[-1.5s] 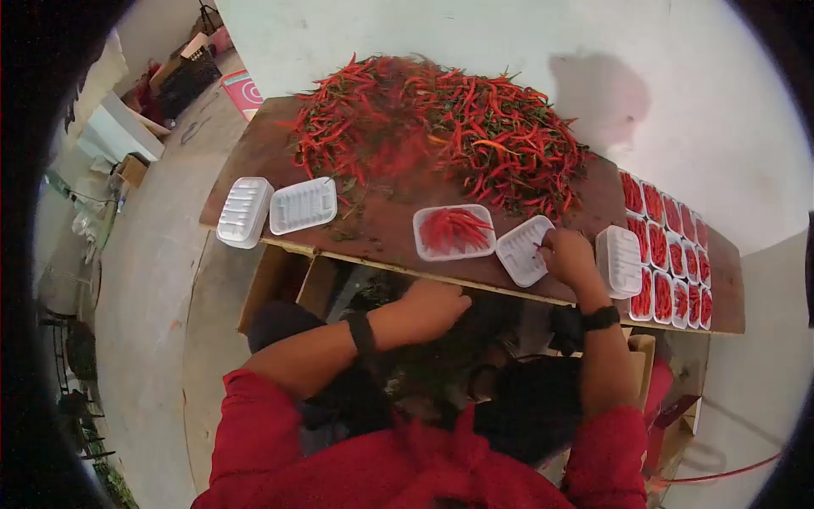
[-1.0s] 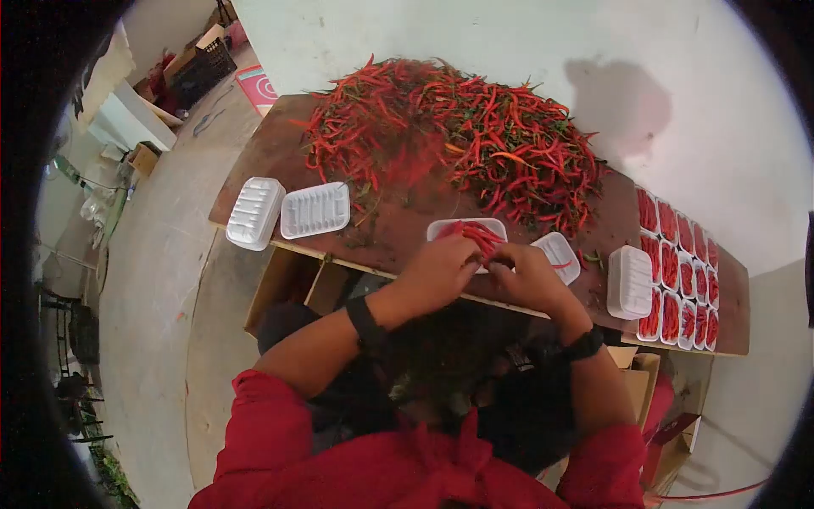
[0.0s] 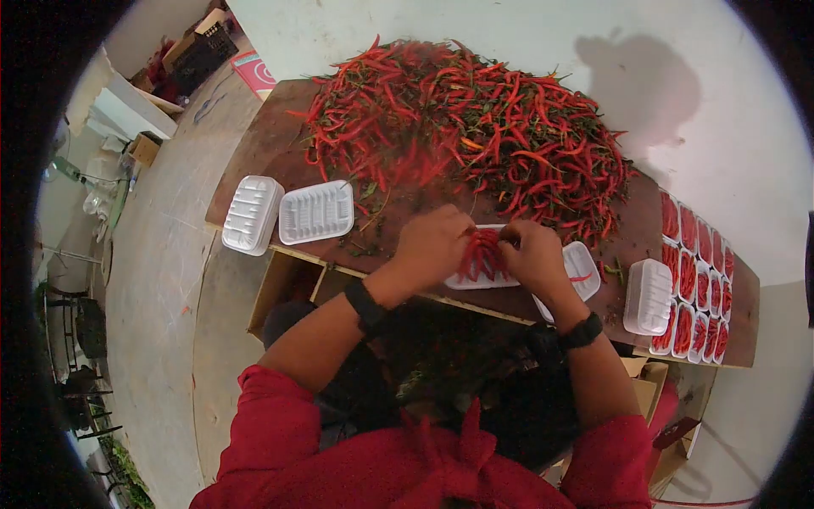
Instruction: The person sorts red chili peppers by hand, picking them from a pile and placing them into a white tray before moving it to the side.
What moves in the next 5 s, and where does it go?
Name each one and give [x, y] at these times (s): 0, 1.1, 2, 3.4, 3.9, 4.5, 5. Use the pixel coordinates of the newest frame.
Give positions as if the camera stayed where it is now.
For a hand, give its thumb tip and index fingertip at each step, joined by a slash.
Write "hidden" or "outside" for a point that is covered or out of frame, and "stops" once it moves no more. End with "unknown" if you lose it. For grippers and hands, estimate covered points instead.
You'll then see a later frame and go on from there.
white tray filled with red chilies: [482, 257] [487, 259] [475, 252] [697, 264] [697, 266] [687, 228] [680, 220]
left hand: [465, 237]/[467, 227] [468, 237]/[472, 232] [449, 246]/[442, 225] [502, 282]/[503, 257] [494, 291]/[494, 271] [489, 284]/[484, 267] [492, 282]/[486, 269]
right hand: [506, 245]/[507, 236] [510, 239]/[512, 227] [522, 253]/[524, 247] [700, 309]/[708, 295] [690, 307]/[693, 303] [682, 261]/[685, 257] [686, 252]/[690, 243]

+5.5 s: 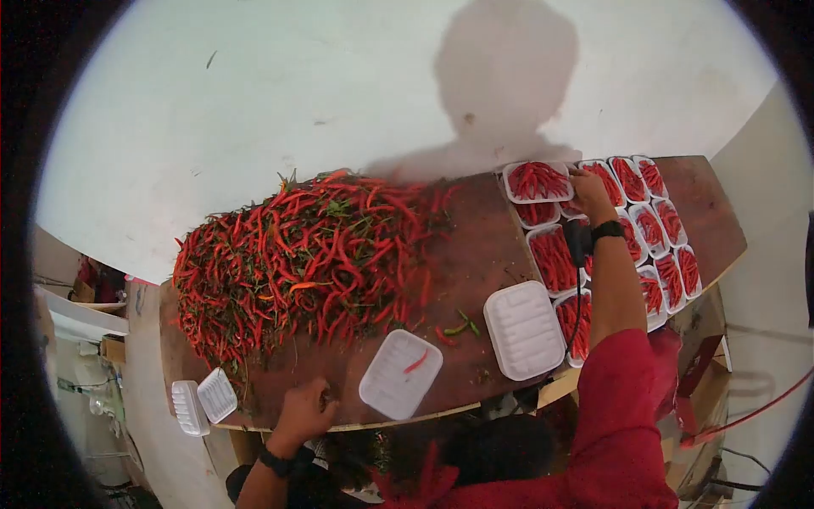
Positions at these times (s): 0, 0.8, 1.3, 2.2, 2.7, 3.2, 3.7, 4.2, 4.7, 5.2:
white tray, mostly empty: [401, 374] [401, 374] [401, 374] [336, 367] [315, 379] stops
curved red chili: hidden hidden hidden hidden hidden hidden [285, 409] [289, 413] [301, 412] [328, 377]
left hand: [335, 405]/[324, 393] [338, 404]/[325, 391] [336, 406]/[326, 393] [300, 422]/[298, 407] [222, 370]/[213, 364] [214, 364]/[212, 364] [265, 410]/[270, 407] [271, 415]/[279, 414] [285, 418]/[285, 414] [305, 440]/[303, 426]
right hand: [564, 178]/[559, 170] [565, 175]/[567, 168] [527, 294]/[544, 266] [386, 358]/[395, 358] [341, 395]/[355, 380] [351, 401]/[359, 386] [306, 419]/[308, 405] [299, 421]/[306, 418] [315, 420]/[322, 411] [337, 392]/[345, 381]

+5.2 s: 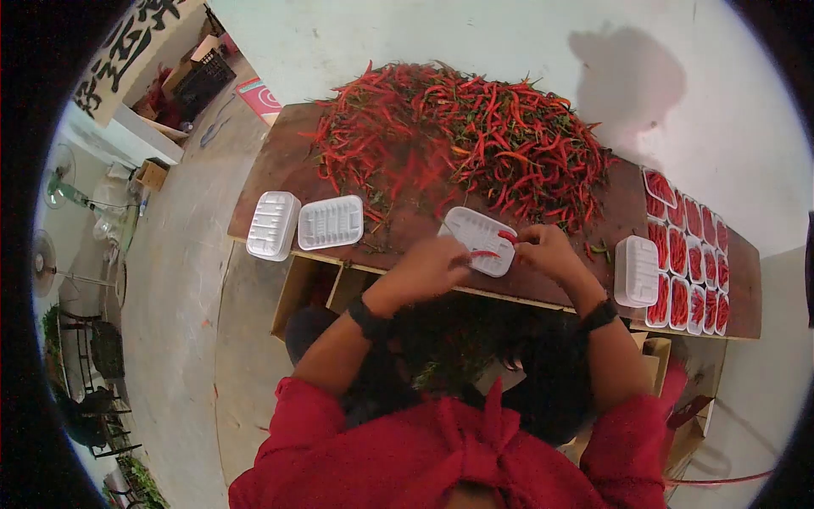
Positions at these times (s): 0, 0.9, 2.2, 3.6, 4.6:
curved red chili: [507, 235] [508, 240] [504, 237] [505, 253] [506, 271]
slender red chili: hidden hidden [485, 257] [464, 236] [460, 226]
left hand: [465, 284]/[466, 270] [429, 218]/[437, 211] [482, 262]/[482, 255] [463, 243]/[461, 234] [461, 231]/[461, 223]
right hand: [515, 250]/[516, 246] [507, 244]/[517, 242] [491, 248]/[495, 257] [503, 258]/[505, 250] [513, 272]/[517, 262]

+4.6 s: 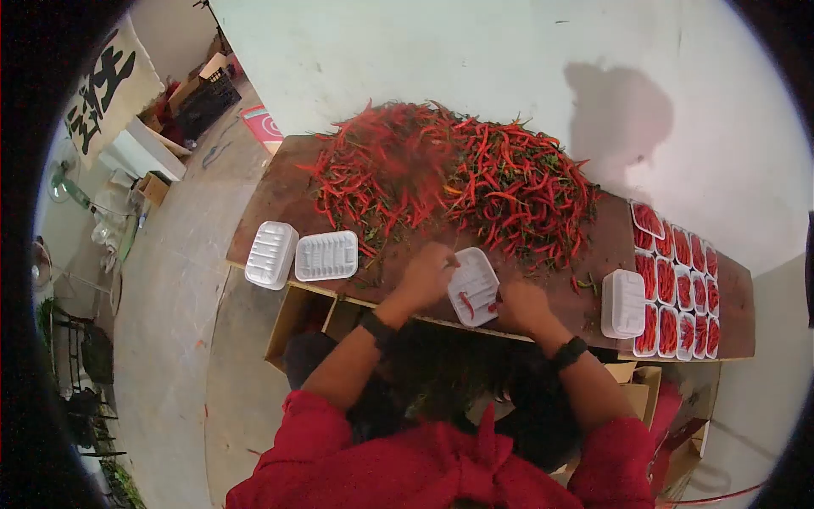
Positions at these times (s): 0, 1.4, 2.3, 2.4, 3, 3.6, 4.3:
curved red chili: [493, 307] [486, 283] [479, 261] [478, 261] [480, 266] [488, 268] hidden
slender red chili: [450, 263] hidden hidden hidden [467, 281] [476, 277] [488, 271]
left hand: [451, 269]/[451, 261] [471, 261]/[461, 252] [468, 264]/[465, 259] [467, 264]/[465, 260] [458, 274]/[458, 261] [478, 293]/[472, 285] [492, 281]/[486, 276]
right hand: [500, 307]/[504, 298] [486, 283]/[499, 285] [491, 268]/[495, 265] [491, 268]/[496, 265] [499, 267]/[503, 261] [505, 274]/[504, 268] [490, 253]/[490, 267]

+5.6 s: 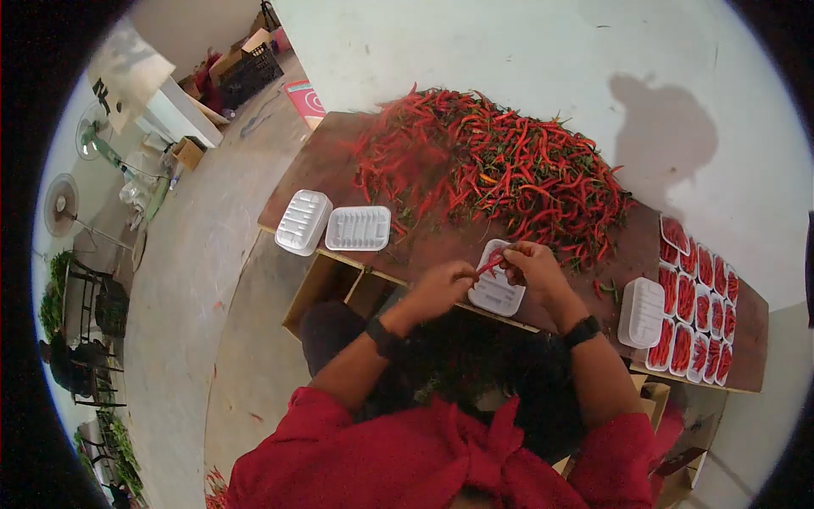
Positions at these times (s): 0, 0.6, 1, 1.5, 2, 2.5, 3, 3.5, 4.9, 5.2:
left hand: [473, 283]/[475, 277] [482, 280]/[480, 279] [487, 280]/[479, 279] [483, 270]/[475, 263] [502, 262]/[497, 249] [506, 262]/[500, 252] [502, 259]/[497, 251] [493, 267]/[488, 260] [489, 251]/[494, 245] [495, 255]/[505, 250]
right hand: [504, 252]/[501, 253] [493, 271]/[493, 271] [498, 270]/[499, 265] [517, 295]/[514, 298] [537, 265]/[531, 266] [535, 270]/[530, 268] [533, 275]/[527, 268] [523, 277]/[524, 266] [514, 262]/[520, 263] [513, 262]/[521, 260]

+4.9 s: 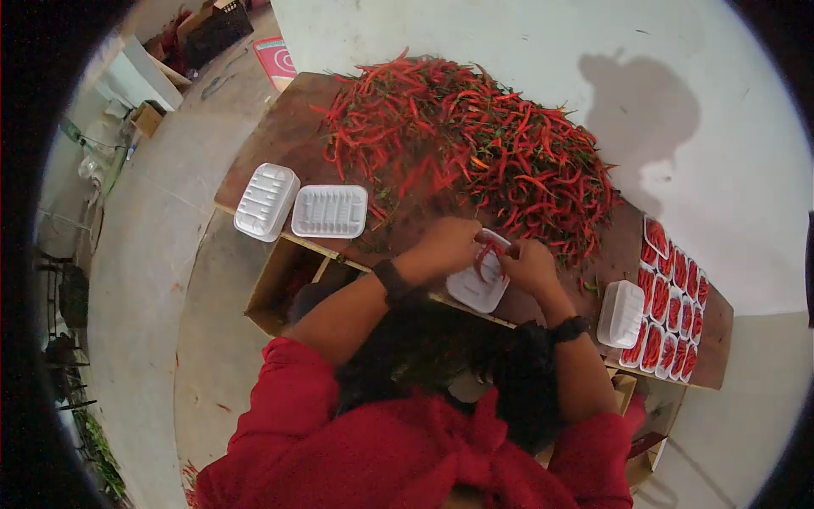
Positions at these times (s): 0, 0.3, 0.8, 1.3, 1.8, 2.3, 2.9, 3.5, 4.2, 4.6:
red chili with green stem: hidden hidden hidden hidden hidden [444, 178] [470, 215] [438, 201] [465, 273] [462, 285]
left hand: [477, 245]/[483, 237] [484, 249]/[494, 244] [476, 248]/[481, 242] [471, 222]/[473, 217] [441, 188]/[434, 187] [435, 193]/[429, 198] [455, 235]/[451, 224] [425, 226]/[419, 218] [452, 243]/[450, 235] [452, 251]/[449, 240]
right hand: [504, 258]/[509, 258] [502, 257]/[508, 255] [500, 255]/[507, 251] [504, 250]/[512, 244] [514, 252]/[517, 246] [497, 253]/[497, 247] [482, 230]/[480, 228] [434, 300]/[434, 290] [464, 254]/[464, 245] [456, 267]/[456, 259]

